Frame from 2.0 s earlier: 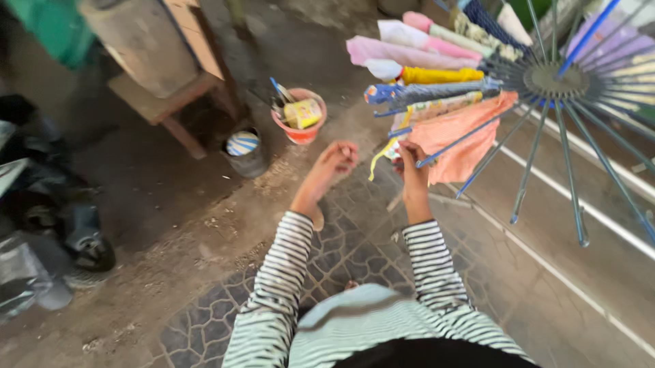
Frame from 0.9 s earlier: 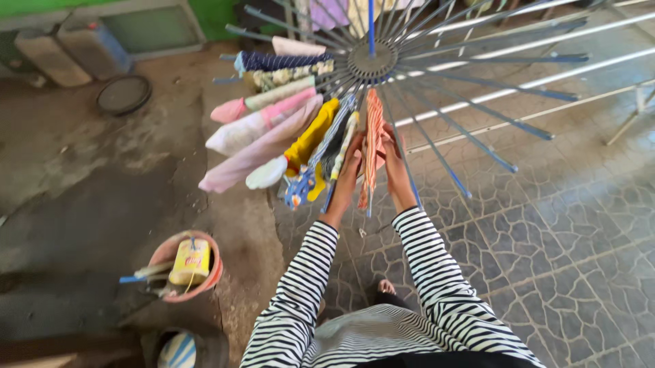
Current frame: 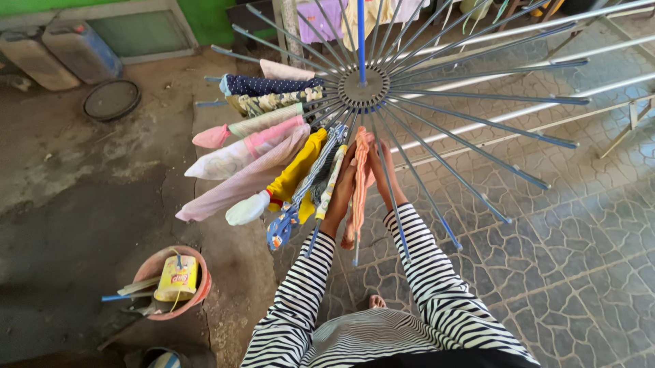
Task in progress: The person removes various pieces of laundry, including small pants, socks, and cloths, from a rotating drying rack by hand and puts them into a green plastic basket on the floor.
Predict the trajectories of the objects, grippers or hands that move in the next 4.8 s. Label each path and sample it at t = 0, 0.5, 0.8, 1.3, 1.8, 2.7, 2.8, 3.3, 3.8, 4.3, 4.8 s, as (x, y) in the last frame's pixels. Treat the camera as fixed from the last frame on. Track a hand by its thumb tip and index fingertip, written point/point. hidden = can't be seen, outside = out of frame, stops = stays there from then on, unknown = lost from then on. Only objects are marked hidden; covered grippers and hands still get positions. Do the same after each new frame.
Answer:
orange striped baby pants: (360, 179) (362, 184) (366, 197) (374, 209) (375, 215) (368, 217) (367, 218) (366, 220) (360, 227) (356, 243) (360, 266)
left hand: (356, 161)/(359, 140) (355, 215)/(355, 213) (352, 209)/(368, 201) (360, 189)/(357, 199) (360, 185)/(360, 195) (353, 192)/(365, 189) (350, 193)/(364, 190) (341, 195)/(361, 193) (336, 202)/(354, 199) (333, 222)/(351, 216) (332, 240)/(352, 236)
right hand: (371, 143)/(376, 137) (370, 141)/(374, 138) (365, 152)/(361, 151) (373, 180)/(368, 173) (373, 209)/(366, 192) (374, 215)/(363, 202) (375, 216)/(367, 205) (380, 202)/(367, 195) (374, 209)/(361, 199) (373, 232)/(358, 216) (378, 237)/(354, 239)

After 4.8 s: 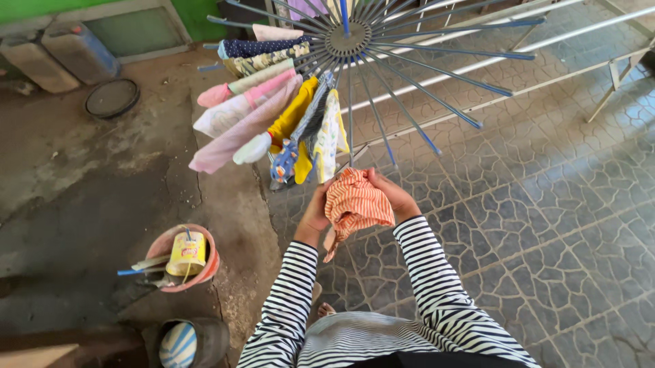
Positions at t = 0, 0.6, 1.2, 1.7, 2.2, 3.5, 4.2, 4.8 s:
orange striped baby pants: (357, 202) (427, 262) (471, 246) (482, 243) (502, 255) outside outside outside
left hand: (330, 179)/(348, 176) (425, 237)/(423, 227) (439, 241)/(437, 231) (454, 210)/(451, 202) (465, 220)/(478, 222) outside outside outside
right hand: (371, 169)/(349, 176) (431, 237)/(432, 235) (511, 234)/(517, 233) (528, 232)/(526, 240) (571, 238)/(543, 226) outside outside outside

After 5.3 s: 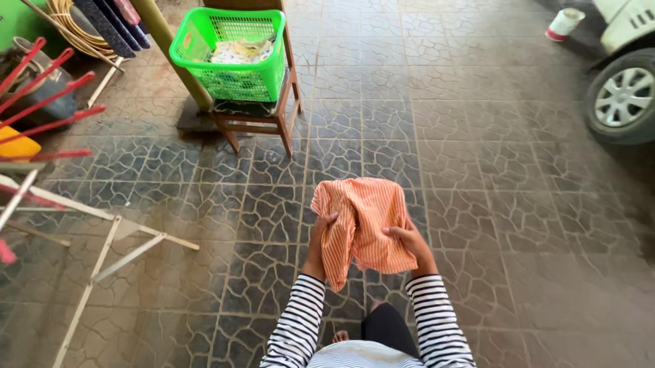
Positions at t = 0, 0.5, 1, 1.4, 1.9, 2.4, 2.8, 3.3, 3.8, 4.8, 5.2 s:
orange striped baby pants: (360, 220) (334, 227) (266, 261) (193, 291) (154, 270) (136, 271) (115, 260) (140, 271) (144, 270) (150, 278) (137, 277)
left hand: (332, 215)/(341, 204) (305, 237)/(309, 229) (235, 278)/(231, 263) (164, 305)/(160, 289) (131, 282)/(115, 288) (133, 275)/(103, 300) (108, 266)/(78, 262) (161, 271)/(138, 290) (165, 287)/(143, 284) (162, 282)/(142, 285) (163, 279)/(139, 285)
right hand: (384, 230)/(386, 201) (361, 220)/(358, 198) (290, 256)/(287, 227) (210, 276)/(212, 247) (154, 246)/(143, 234) (158, 257)/(151, 246) (137, 250)/(112, 242) (152, 263)/(135, 257) (175, 252)/(160, 248) (159, 284)/(135, 277) (148, 277)/(124, 261)

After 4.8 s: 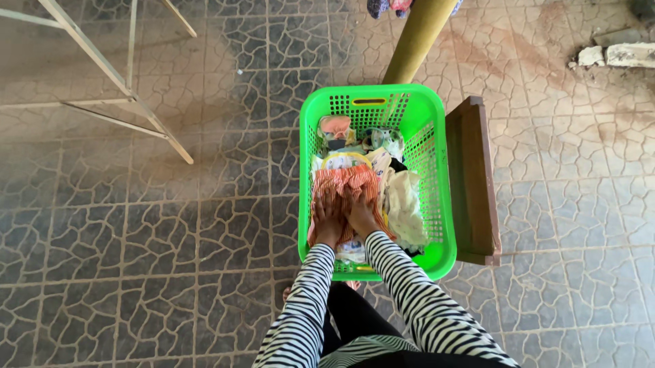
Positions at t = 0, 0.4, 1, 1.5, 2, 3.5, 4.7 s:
orange striped baby pants: (347, 196) (345, 195) (365, 227) (365, 227) (365, 227) hidden hidden
left hand: (344, 213)/(339, 193) (347, 218)/(338, 196) (334, 201)/(339, 198) (343, 239)/(351, 232) (289, 320)/(290, 315) outside outside
right hand: (342, 208)/(346, 182) (346, 212)/(359, 183) (386, 194)/(385, 178) (417, 217)/(405, 208) (371, 273)/(357, 268) outside outside

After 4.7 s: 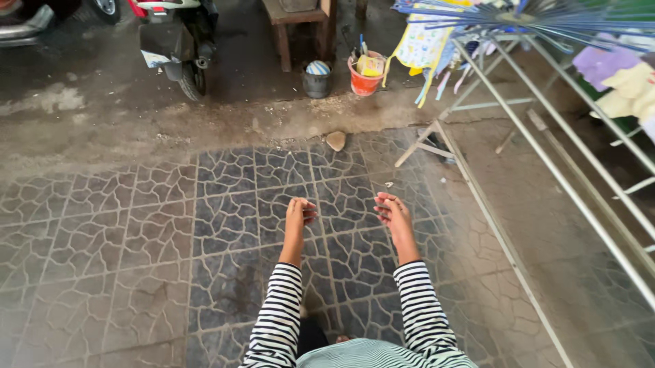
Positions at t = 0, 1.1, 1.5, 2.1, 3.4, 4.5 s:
white printed cloth with yellow trim: (425, 39) (425, 39) (425, 39) (431, 44) (419, 51) (387, 79)
left hand: (302, 201)/(306, 202) (299, 50)/(303, 52) (348, 21)/(352, 22) (407, 25)/(416, 23) (395, 14)/(409, 25) (394, 39)/(395, 53)
right hand: (387, 202)/(381, 196) (361, 42)/(363, 41) (394, 23)/(398, 24) (429, 11)/(444, 15) (429, 21)/(428, 43) (398, 54)/(402, 57)

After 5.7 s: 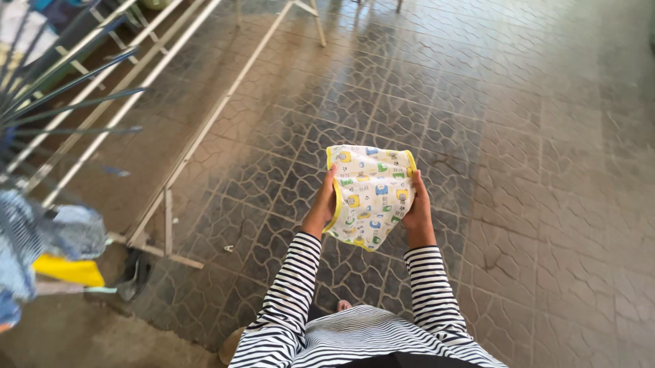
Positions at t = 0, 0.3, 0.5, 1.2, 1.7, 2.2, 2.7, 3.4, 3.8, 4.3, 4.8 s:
white printed cloth with yellow trim: (370, 194) (408, 183) (425, 165) (477, 88) (518, 27) outside outside outside outside outside outside
left hand: (334, 168)/(352, 168) (368, 147)/(390, 150) (398, 135)/(409, 131) (468, 57)/(474, 51) outside outside outside outside outside outside outside
right hand: (418, 173)/(400, 170) (460, 169)/(440, 160) (478, 153)/(458, 145) (531, 83)/(508, 80) (543, 23)/(537, 22) outside outside outside outside outside outside

